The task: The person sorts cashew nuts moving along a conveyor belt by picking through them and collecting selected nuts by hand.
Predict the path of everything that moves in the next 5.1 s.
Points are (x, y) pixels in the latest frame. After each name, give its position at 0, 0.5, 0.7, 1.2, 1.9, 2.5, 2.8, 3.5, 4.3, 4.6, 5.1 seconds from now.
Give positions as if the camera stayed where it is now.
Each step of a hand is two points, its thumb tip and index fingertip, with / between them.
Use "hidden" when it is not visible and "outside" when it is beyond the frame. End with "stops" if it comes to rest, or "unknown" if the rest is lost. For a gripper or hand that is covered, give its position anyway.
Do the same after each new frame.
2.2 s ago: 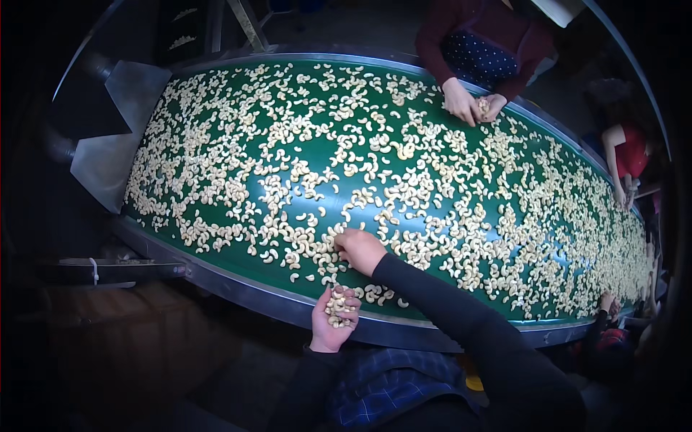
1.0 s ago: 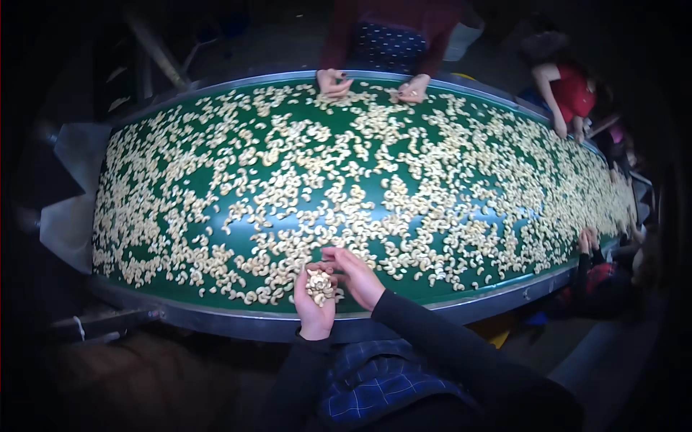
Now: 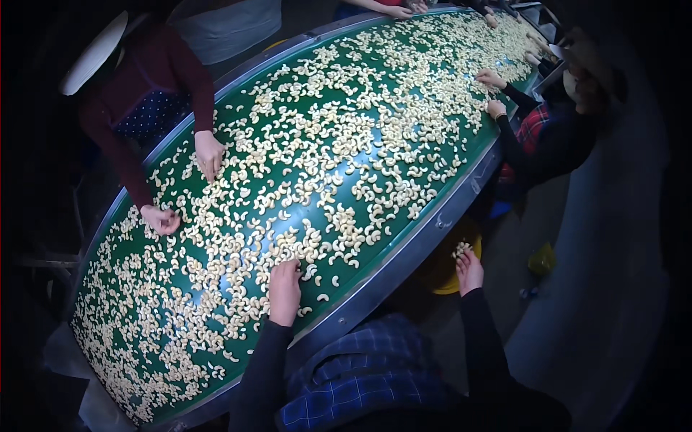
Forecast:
handful of cashew nuts: hidden hidden hidden hidden (388, 222) (393, 224) (395, 223) (423, 194) (447, 168) (501, 150) hidden
left hand: (298, 274)/(298, 264) (327, 252)/(328, 253) (349, 239)/(351, 242) (374, 220)/(373, 224) (399, 215)/(397, 218) (383, 208)/(392, 216) (383, 207)/(393, 212) (353, 191)/(346, 197) (440, 145)/(436, 146) (355, 140)/(353, 137) (423, 119)/(422, 122)
right hand: (471, 249)/(463, 248) (380, 221)/(385, 217) (406, 208)/(408, 212) (411, 194)/(409, 197) (426, 182)/(418, 192) (412, 195)/(410, 196) (401, 203)/(398, 197) (403, 177)/(406, 181) (440, 157)/(438, 160) (495, 137)/(500, 144) (509, 121)/(508, 120)

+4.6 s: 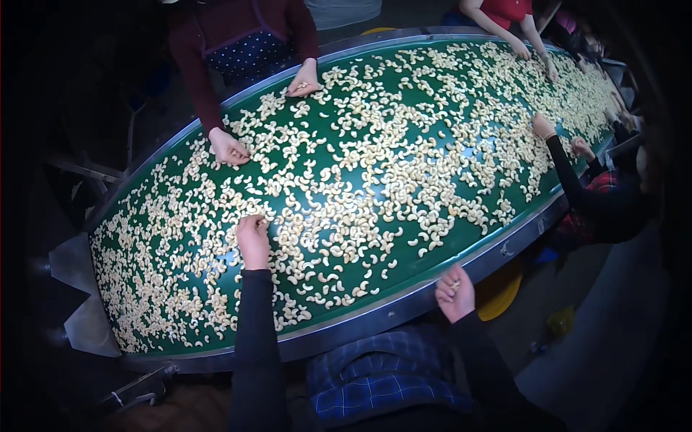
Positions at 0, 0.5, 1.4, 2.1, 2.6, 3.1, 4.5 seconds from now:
left hand: (262, 224)/(260, 221) (353, 217)/(352, 218) (381, 208)/(378, 209) (395, 189)/(387, 189) (385, 181)/(378, 183) (383, 190)/(378, 192) (407, 196)/(398, 198)
right hand: (459, 263)/(457, 278) (507, 238)/(507, 234) (416, 230)/(420, 227) (449, 238)/(445, 216) (500, 214)/(499, 200) (515, 209)/(512, 201) (543, 191)/(540, 188)

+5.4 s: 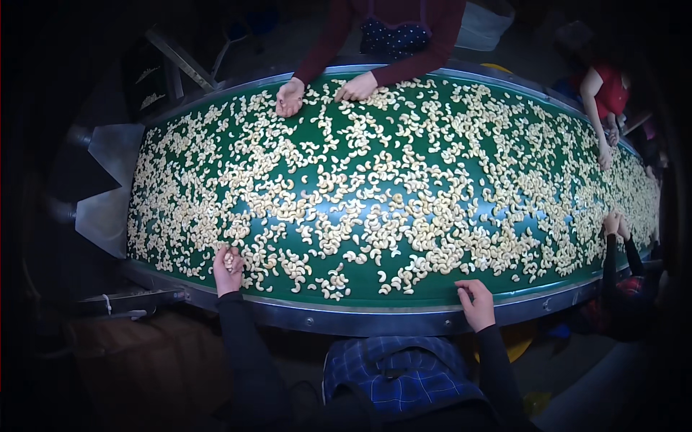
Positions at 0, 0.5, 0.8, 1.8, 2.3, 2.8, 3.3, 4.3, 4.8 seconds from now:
handful of cashew nuts: (229, 260) hidden hidden hidden hidden hidden (476, 250) (607, 299) hidden
left hand: (221, 244)/(228, 247) (244, 250)/(244, 256) (261, 265)/(258, 270) (490, 231)/(491, 243) (495, 246)/(490, 251) (475, 218)/(465, 219) (479, 228)/(477, 232) (503, 200)/(499, 201) (563, 233)/(559, 234)
right hand: (461, 290)/(459, 284) (486, 287)/(484, 281) (497, 281)/(495, 276) (493, 246)/(497, 241) (505, 236)/(503, 234) (488, 232)/(489, 224) (503, 249)/(507, 241) (611, 288)/(610, 291) (591, 242)/(591, 241)

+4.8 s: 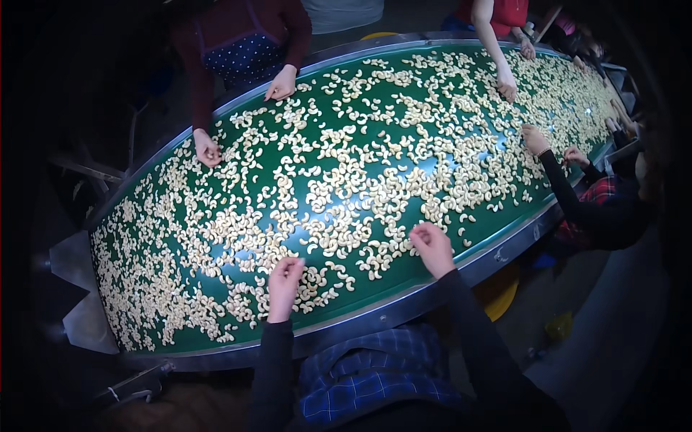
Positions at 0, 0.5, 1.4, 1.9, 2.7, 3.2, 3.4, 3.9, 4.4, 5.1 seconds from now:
handful of cashew nuts: hidden hidden hidden hidden hidden (490, 224) (487, 221) (479, 223) (497, 211) (518, 196)
left hand: (301, 261)/(301, 263) (350, 262)/(345, 262) (332, 191)/(325, 191) (353, 177)/(346, 179) (384, 162)/(380, 166) (483, 208)/(493, 217) (483, 209)/(491, 218) (472, 205)/(480, 214) (456, 162)/(450, 163) (440, 166)/(439, 162)
right hand: (411, 237)/(413, 234) (380, 230)/(381, 230) (446, 248)/(444, 252) (478, 232)/(477, 239) (504, 217)/(503, 224) (512, 185)/(512, 180) (498, 195)/(497, 194) (484, 167)/(483, 170) (492, 182)/(490, 188) (509, 183)/(517, 189)

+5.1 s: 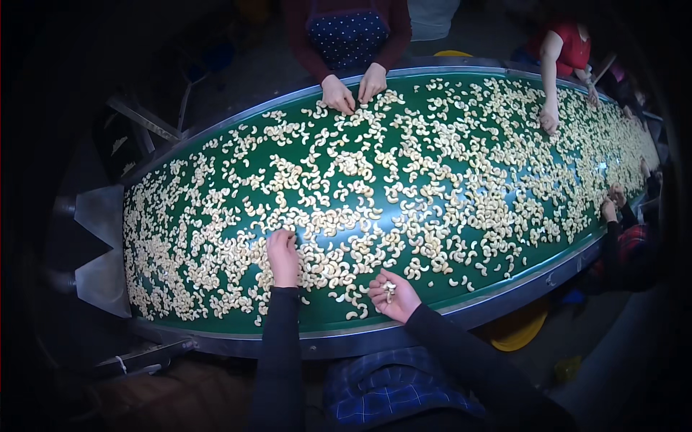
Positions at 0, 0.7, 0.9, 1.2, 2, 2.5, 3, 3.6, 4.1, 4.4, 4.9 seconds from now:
handful of cashew nuts: hidden hidden hidden hidden hidden hidden (532, 235) hidden hidden hidden (518, 190)
left hand: (292, 237)/(291, 234) (338, 213)/(334, 213) (353, 221)/(354, 223) (427, 244)/(429, 252) (490, 218)/(487, 218) (484, 206)/(480, 203) (525, 217)/(533, 226) (506, 172)/(499, 171) (500, 166)/(496, 167) (508, 161)/(504, 160) (513, 173)/(516, 178)
right hand: (383, 270)/(387, 281) (576, 294)/(575, 293) (547, 266)/(547, 264) (518, 229)/(519, 227) (503, 213)/(502, 216) (539, 235)/(537, 238) (554, 228)/(548, 221) (576, 230)/(572, 229) (588, 223)/(584, 222) (593, 224)/(590, 224) (597, 222)/(594, 222)

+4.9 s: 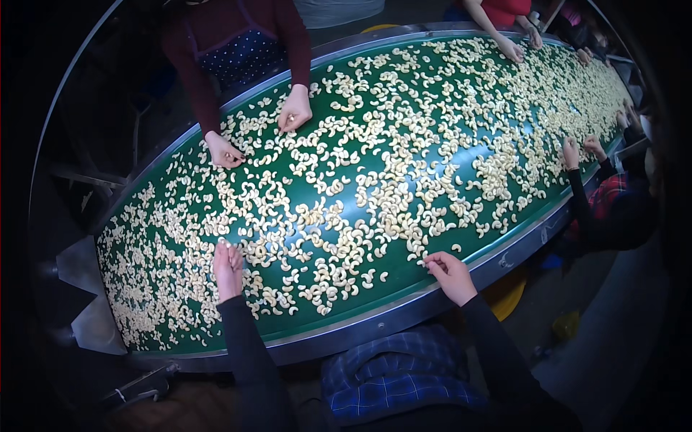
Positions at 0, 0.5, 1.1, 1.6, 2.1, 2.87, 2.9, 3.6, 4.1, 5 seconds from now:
handful of cashew nuts: (232, 259) hidden hidden hidden (364, 246) (451, 231) (450, 235) hidden hidden hidden
left hand: (220, 244)/(228, 246) (269, 255)/(263, 262) (344, 234)/(354, 250) (362, 226)/(358, 232) (362, 224)/(370, 230) (444, 211)/(455, 218) (454, 212)/(465, 221) (467, 169)/(466, 168) (470, 165)/(464, 166) (483, 180)/(478, 184)
right hand: (431, 263)/(427, 261) (426, 252)/(423, 249) (392, 209)/(394, 210) (373, 222)/(374, 216) (392, 230)/(394, 222) (448, 213)/(436, 215) (451, 212)/(441, 214) (585, 217)/(583, 214) (537, 187)/(534, 186) (511, 169)/(505, 169)

